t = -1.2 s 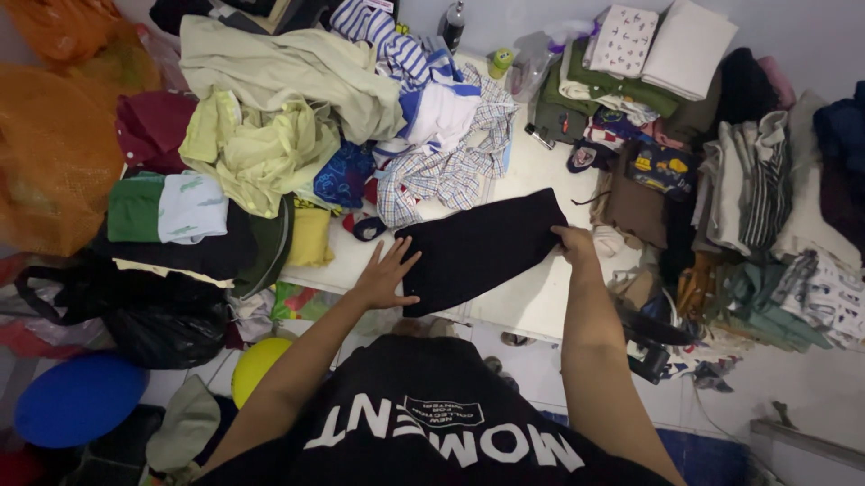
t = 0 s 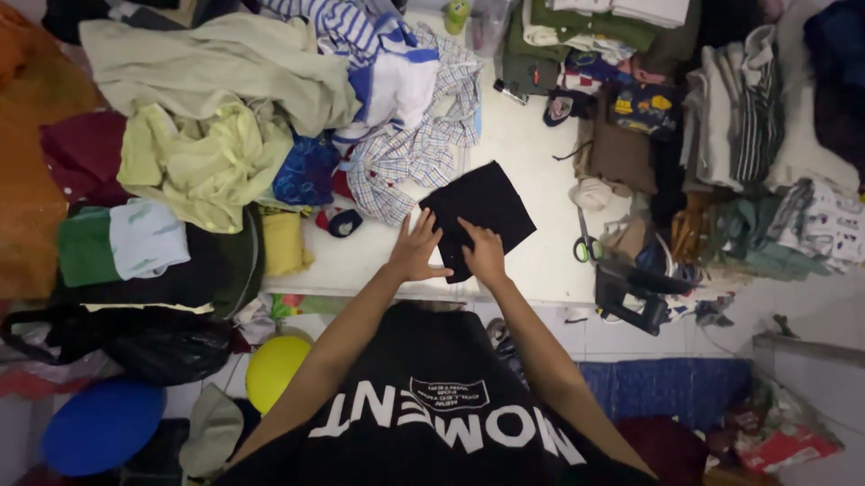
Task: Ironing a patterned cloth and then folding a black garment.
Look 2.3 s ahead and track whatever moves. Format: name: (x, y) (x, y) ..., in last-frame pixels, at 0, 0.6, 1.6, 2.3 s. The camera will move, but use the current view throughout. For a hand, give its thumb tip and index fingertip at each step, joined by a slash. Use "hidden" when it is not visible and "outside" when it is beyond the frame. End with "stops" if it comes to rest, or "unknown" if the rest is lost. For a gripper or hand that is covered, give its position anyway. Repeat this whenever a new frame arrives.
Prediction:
left hand: (452, 275)/(440, 227) (447, 265)/(438, 218) (437, 232)/(447, 224) (430, 249)/(441, 233)
right hand: (465, 249)/(459, 218) (448, 252)/(449, 227) (462, 257)/(473, 229) (476, 254)/(470, 240)

